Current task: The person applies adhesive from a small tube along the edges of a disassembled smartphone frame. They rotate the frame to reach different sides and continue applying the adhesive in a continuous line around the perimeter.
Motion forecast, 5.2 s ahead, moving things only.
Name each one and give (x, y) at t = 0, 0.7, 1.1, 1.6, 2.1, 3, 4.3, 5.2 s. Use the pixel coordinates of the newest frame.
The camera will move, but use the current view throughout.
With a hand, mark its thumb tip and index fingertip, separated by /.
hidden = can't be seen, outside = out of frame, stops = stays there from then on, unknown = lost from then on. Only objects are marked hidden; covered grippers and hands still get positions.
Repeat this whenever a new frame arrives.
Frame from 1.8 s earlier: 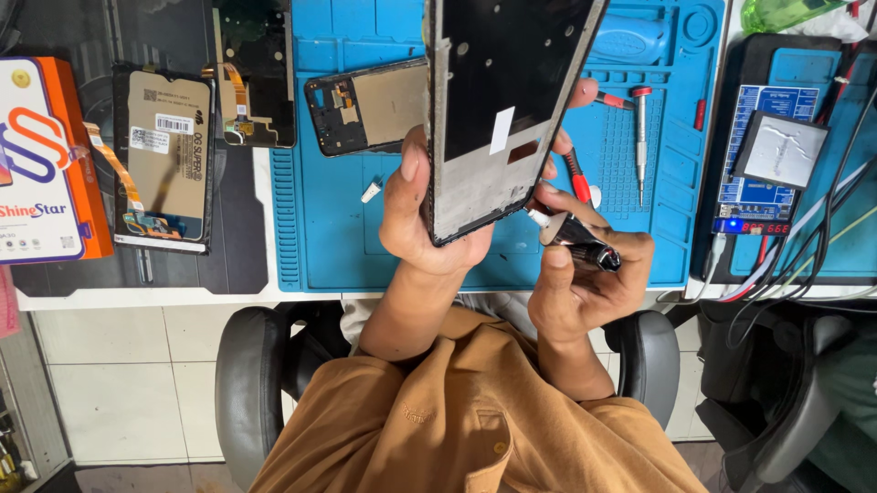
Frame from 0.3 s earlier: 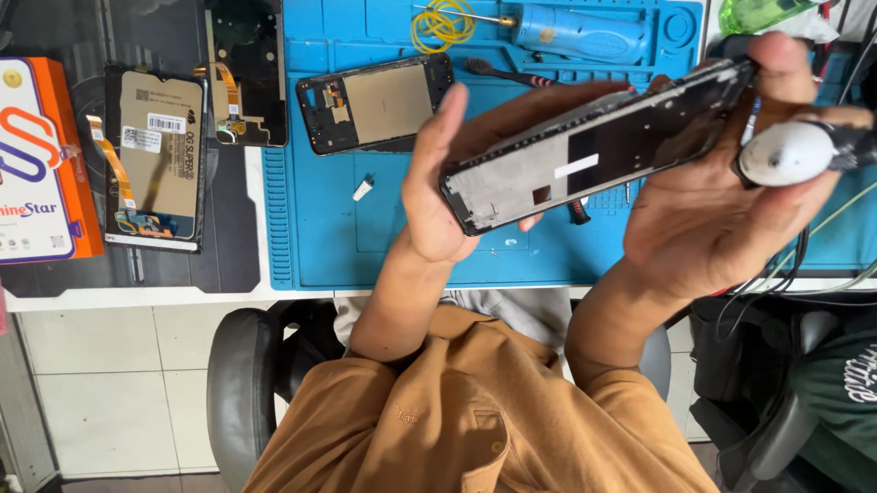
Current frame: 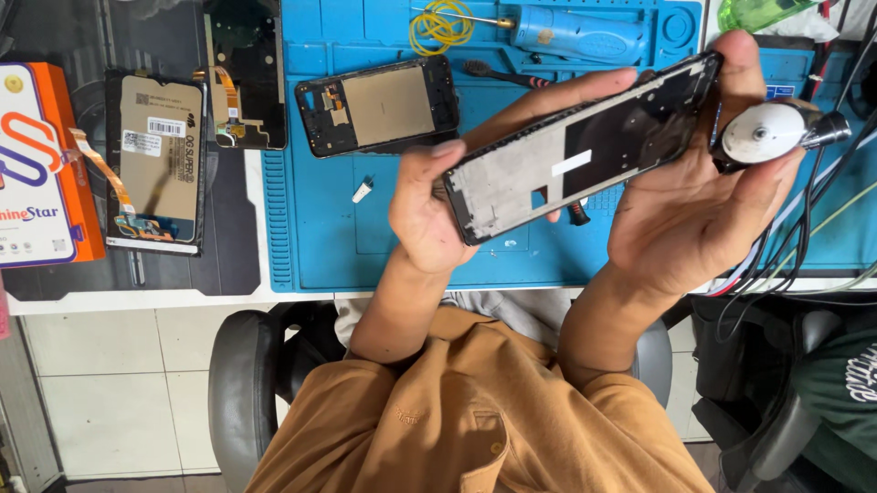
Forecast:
black and silver smartphone frame: (586, 148) (561, 128) (547, 136) (550, 136) (549, 135) (544, 131) (546, 133) (548, 137)
black adhesive tube with white nozzle: (776, 136) (550, 261) (538, 273) (530, 271) (529, 275) (534, 268) (549, 256) (563, 250)
left hand: (440, 131)/(593, 90) (397, 166)/(565, 94) (404, 199)/(568, 107) (416, 197)/(567, 109) (415, 194)/(562, 100) (399, 196)/(557, 87) (411, 199)/(558, 105) (412, 201)/(556, 111)
right hand: (794, 168)/(762, 104) (530, 282)/(562, 242) (516, 284)/(536, 253) (506, 277)/(531, 251) (505, 277)/(531, 253) (515, 273)/(540, 248) (526, 258)/(552, 238) (532, 252)/(562, 234)

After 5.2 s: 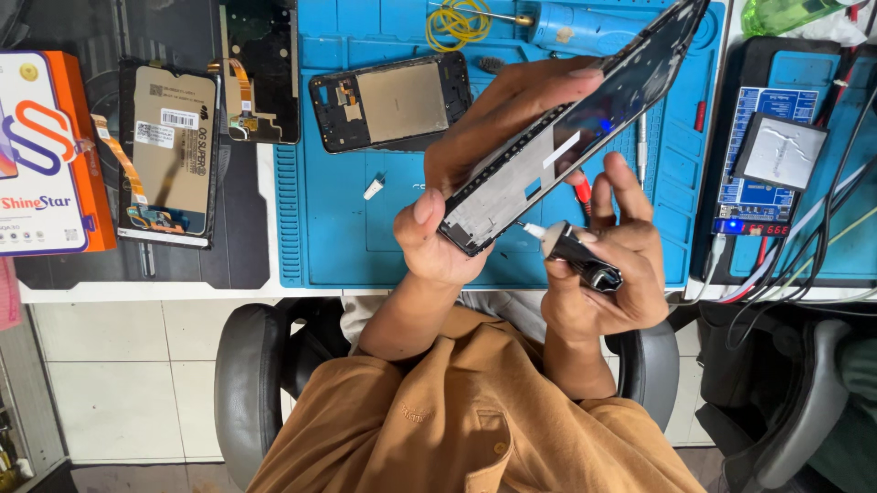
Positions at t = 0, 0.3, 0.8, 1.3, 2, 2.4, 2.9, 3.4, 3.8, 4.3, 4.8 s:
black and silver smartphone frame: (567, 137) (566, 137) (566, 138) (570, 141) (577, 144) (577, 146) (573, 149) (575, 149) (577, 151) stops
black adhesive tube with white nozzle: (577, 253) (578, 251) (576, 250) (576, 255) (592, 248) (593, 250) (600, 244) (596, 249) (604, 244) (612, 245) (621, 239)
left hand: (426, 200)/(575, 110) (423, 201)/(574, 105) (420, 199)/(572, 106) (422, 204)/(583, 106) (426, 202)/(592, 111) (421, 201)/(592, 109) (418, 201)/(591, 122) stops
right hand: (545, 255)/(576, 236) (544, 255)/(576, 235) (545, 251)/(578, 233) (548, 256)/(583, 236) (556, 251)/(590, 236) (558, 249)/(592, 235) (565, 243)/(599, 231) (567, 241)/(602, 230) (577, 243)/(608, 230) (582, 243)/(614, 231) (589, 240)/(622, 230)

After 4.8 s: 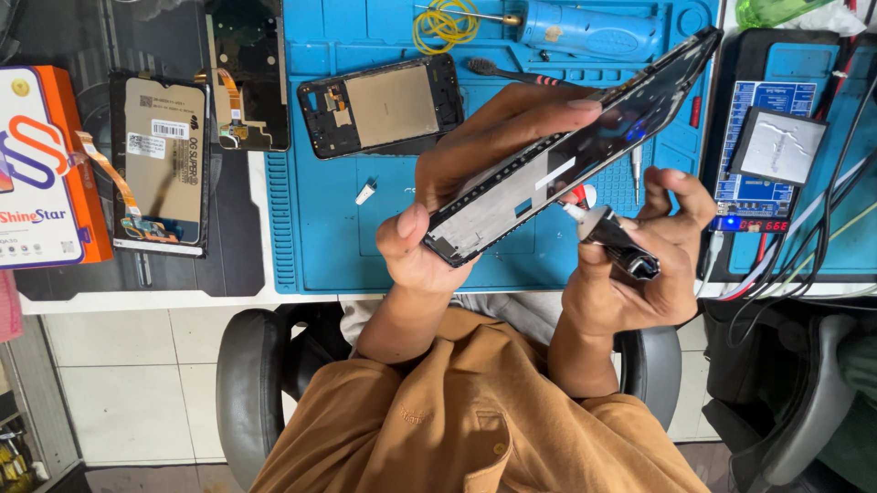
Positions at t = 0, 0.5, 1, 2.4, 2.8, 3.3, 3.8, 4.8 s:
black adhesive tube with white nozzle: (614, 238) (635, 244) (622, 241) (617, 243) (623, 242) (631, 243) (627, 244) (645, 245)
left hand: (418, 215)/(575, 128) (399, 208)/(574, 135) (407, 209)/(581, 151) (401, 212)/(572, 133) (397, 212)/(568, 138) (396, 215)/(569, 134) (391, 213)/(571, 131) (392, 209)/(567, 138)
right hand: (581, 240)/(615, 229) (599, 244)/(639, 228) (601, 236)/(628, 218) (598, 238)/(620, 225) (601, 239)/(625, 226) (600, 243)/(633, 227) (603, 245)/(632, 230) (613, 246)/(651, 233)

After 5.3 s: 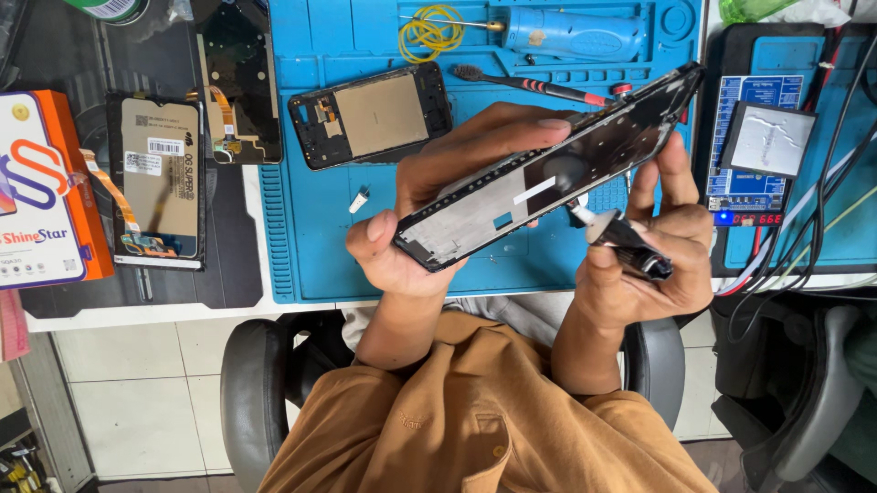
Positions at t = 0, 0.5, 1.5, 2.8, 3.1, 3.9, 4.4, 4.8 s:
black and silver smartphone frame: (545, 171) (549, 174) (549, 174) (552, 178) (548, 178) (552, 177) (522, 161) (405, 229)
black adhesive tube with white nozzle: (623, 241) (639, 241) (650, 235) (661, 230) (658, 231) (704, 224) (697, 197) (619, 245)
left hand: (376, 218)/(550, 137) (372, 218)/(551, 137) (374, 218)/(553, 139) (376, 222)/(550, 142) (377, 223)/(550, 142) (381, 214)/(557, 137) (302, 223)/(521, 94) (442, 364)/(520, 126)
right hand: (600, 243)/(638, 226) (607, 244)/(646, 229) (620, 238)/(656, 228) (633, 232)/(665, 229) (633, 232)/(665, 231) (691, 228)/(711, 217) (692, 215)/(694, 182) (618, 271)/(620, 228)

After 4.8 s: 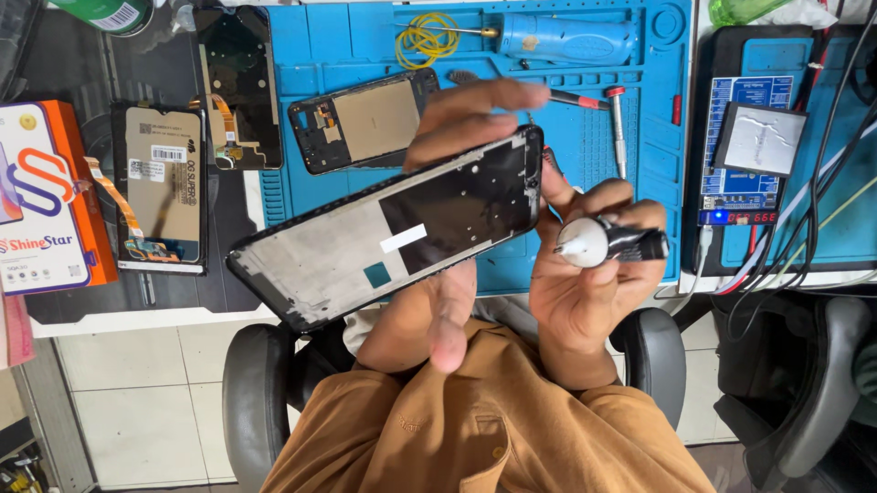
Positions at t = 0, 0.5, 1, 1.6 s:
black and silver smartphone frame: (397, 229) (377, 232) (376, 242) (381, 245)
black adhesive tube with white nozzle: (608, 242) (549, 280) (532, 285) (538, 283)
left hand: (434, 361)/(505, 126) (408, 379)/(462, 133) (400, 380)/(466, 143) (402, 379)/(470, 147)
right hand: (607, 268)/(610, 226) (524, 294)/(564, 266) (502, 295)/(543, 272) (506, 290)/(549, 273)

